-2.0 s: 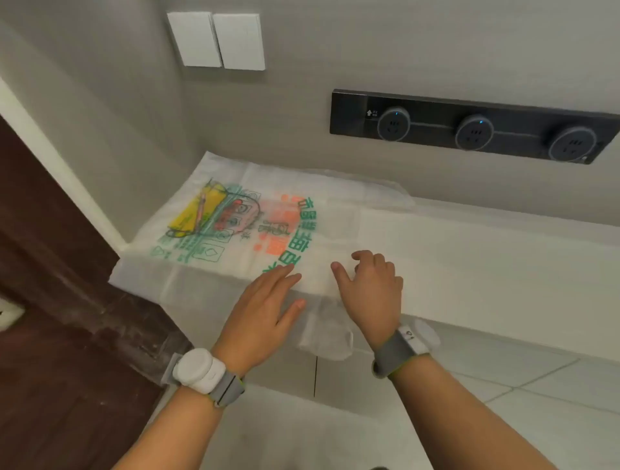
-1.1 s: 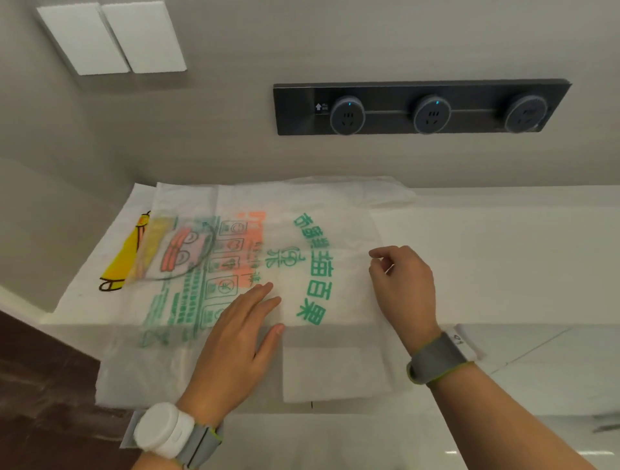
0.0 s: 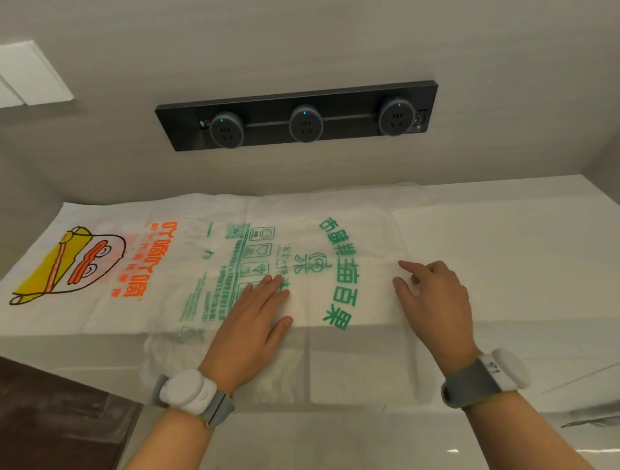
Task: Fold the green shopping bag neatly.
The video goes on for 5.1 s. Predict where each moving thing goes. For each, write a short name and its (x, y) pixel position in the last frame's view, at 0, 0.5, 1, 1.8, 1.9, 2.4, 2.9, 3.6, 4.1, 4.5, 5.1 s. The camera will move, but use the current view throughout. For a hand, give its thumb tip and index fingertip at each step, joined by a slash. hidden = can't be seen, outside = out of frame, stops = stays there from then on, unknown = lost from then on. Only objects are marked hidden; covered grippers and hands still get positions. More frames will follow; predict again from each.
translucent plastic bag with green print: (289, 286) (290, 290) (277, 303) (251, 305) (258, 293) (294, 214) (316, 221) (306, 233) (310, 261) (306, 312) (298, 308)
left hand: (289, 317)/(287, 288) (307, 405)/(293, 340) (247, 392)/(256, 363) (218, 305)/(225, 285) (216, 280)/(223, 259) (253, 174)/(246, 146) (295, 218)/(282, 196) (321, 268)/(316, 259) (297, 306)/(304, 298) (273, 327)/(274, 310) (238, 343)/(265, 305)
right hand: (398, 279)/(402, 264) (317, 356)/(329, 328) (340, 399)/(316, 361) (342, 315)/(351, 296) (337, 290)/(349, 265) (346, 179)/(354, 146) (341, 215)/(351, 191) (341, 238)/(345, 229) (341, 277)/(358, 275) (311, 324)/(332, 319) (400, 349)/(347, 305)

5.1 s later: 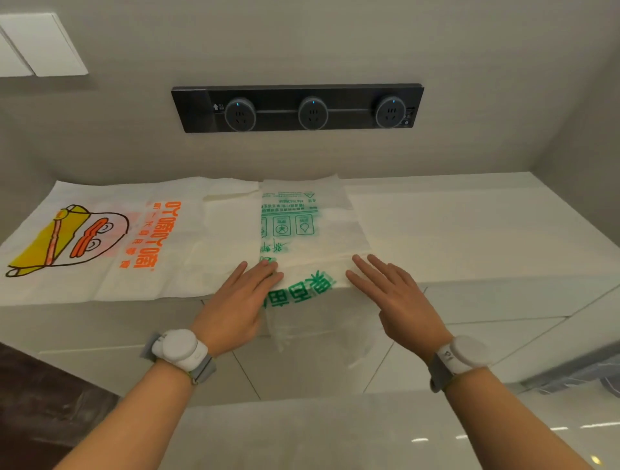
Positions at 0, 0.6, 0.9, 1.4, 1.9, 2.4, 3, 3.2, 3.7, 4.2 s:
translucent plastic bag with green print: (315, 266) (320, 260) (319, 271) (317, 227) (319, 226) (314, 230) (306, 225) (300, 210) (308, 177) (307, 224)
left hand: (253, 306)/(279, 271) (256, 299)/(293, 265) (271, 296)/(287, 266) (276, 241)/(274, 257) (278, 220)/(265, 211) (278, 217)/(256, 205) (258, 204)/(263, 188) (258, 191)/(260, 172) (256, 182)/(250, 173) (263, 248)/(262, 235)
right hand: (397, 306)/(353, 268) (409, 295)/(360, 263) (385, 298)/(368, 262) (377, 238)/(373, 240) (370, 207)/(373, 229) (352, 208)/(368, 224) (349, 194)/(363, 174) (347, 181)/(349, 163) (350, 185)/(353, 171) (344, 247)/(346, 236)

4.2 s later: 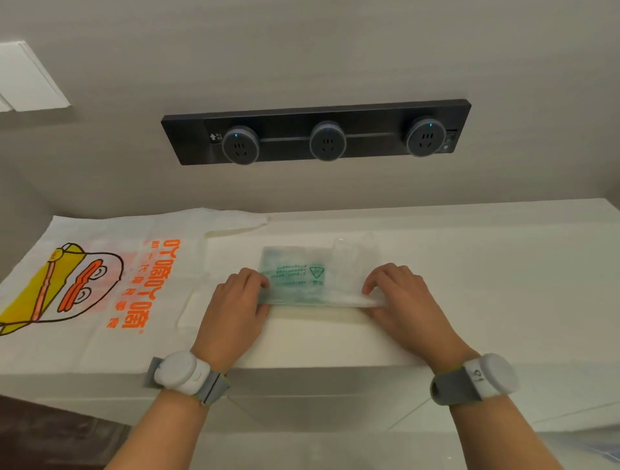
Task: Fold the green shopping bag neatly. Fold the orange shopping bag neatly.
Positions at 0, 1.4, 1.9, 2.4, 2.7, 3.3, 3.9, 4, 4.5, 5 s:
translucent plastic bag with green print: (320, 276) (337, 287) (354, 297) (492, 272) outside outside outside outside (584, 234) (584, 234)
left hand: (267, 304)/(265, 289) (336, 318)/(315, 301) (338, 318)/(321, 290) (427, 294)/(413, 265) (526, 273)/(515, 252) (618, 268)/(602, 244) (615, 260)/(598, 240) (612, 258)/(598, 240) (523, 258)/(516, 242) (319, 297)/(323, 283)
right hand: (364, 308)/(366, 293) (371, 271)/(368, 251) (395, 291)/(402, 271) (496, 269)/(505, 259) (598, 260)/(608, 246) outside outside outside (527, 253)/(516, 237) (331, 295)/(323, 283)

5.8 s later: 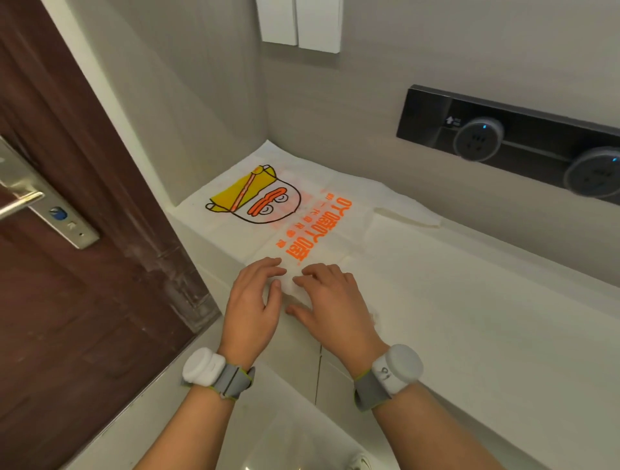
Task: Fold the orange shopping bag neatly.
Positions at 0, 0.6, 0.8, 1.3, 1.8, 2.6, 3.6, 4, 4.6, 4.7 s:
white plastic bag with orange print and cartoon duck: (300, 218) (302, 228) (322, 238) (410, 278) (497, 331) (504, 333) (512, 322) (507, 293) (486, 312) (487, 313)
left hand: (275, 281)/(283, 272) (280, 283)/(289, 266) (303, 295)/(312, 280) (409, 361)/(416, 344) (534, 458)/(534, 422) (465, 435)/(486, 403) (459, 332)/(474, 328) (511, 234)/(526, 235) (491, 238)/(485, 234) (494, 247)/(493, 242)
right hand: (291, 305)/(299, 284) (336, 279)/(338, 288) (366, 298)/(365, 301) (502, 391)/(484, 377) outside outside outside outside outside/(613, 272) outside/(605, 272)

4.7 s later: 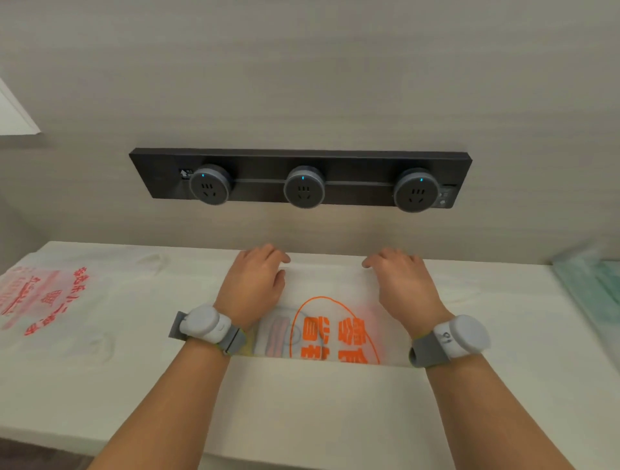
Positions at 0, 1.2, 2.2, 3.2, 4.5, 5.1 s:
white plastic bag with orange print and cartoon duck: (325, 318) (315, 348) (289, 395) (289, 411) (287, 376) (291, 350)
left hand: (278, 272)/(281, 265) (294, 379)/(300, 367) (261, 455)/(269, 423) (231, 459)/(256, 420) (236, 377)/(245, 403) (258, 330)/(243, 300)
right hand: (392, 275)/(364, 256) (441, 321)/(417, 308) (356, 451)/(362, 427) outside/(322, 433) (347, 371)/(372, 425) (331, 339)/(355, 330)

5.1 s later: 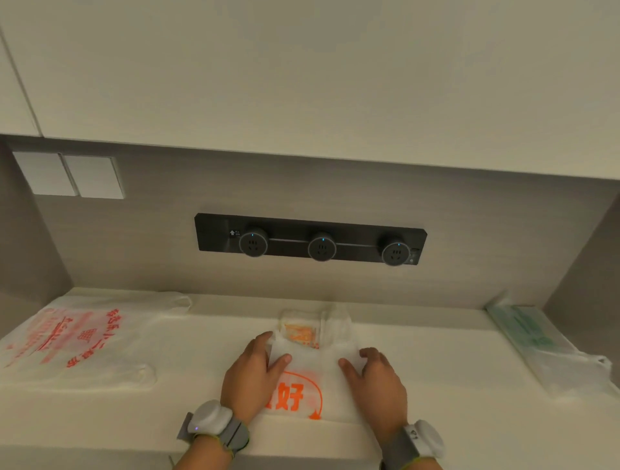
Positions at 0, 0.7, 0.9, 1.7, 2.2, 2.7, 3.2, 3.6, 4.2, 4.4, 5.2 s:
white plastic bag with orange print and cartoon duck: (312, 368) (308, 367) (306, 373) (302, 385) (306, 364) (314, 329) (315, 339) (314, 355) (316, 357) (314, 357) (320, 368)
left hand: (287, 351)/(272, 329) (283, 350)/(275, 327) (277, 352)/(274, 328) (273, 353)/(276, 340) (274, 330)/(278, 314) (283, 323)/(284, 295) (271, 345)/(275, 338) (269, 392)/(282, 367) (282, 367)/(275, 354) (287, 356)/(275, 343) (287, 367)/(278, 338)
right hand: (344, 356)/(358, 353) (343, 355)/(354, 356) (340, 362)/(350, 366) (341, 363)/(349, 356) (345, 338)/(342, 334) (342, 327)/(348, 297) (346, 346)/(348, 337) (342, 392)/(343, 374) (352, 358)/(365, 353) (346, 359)/(360, 360) (352, 355)/(367, 344)

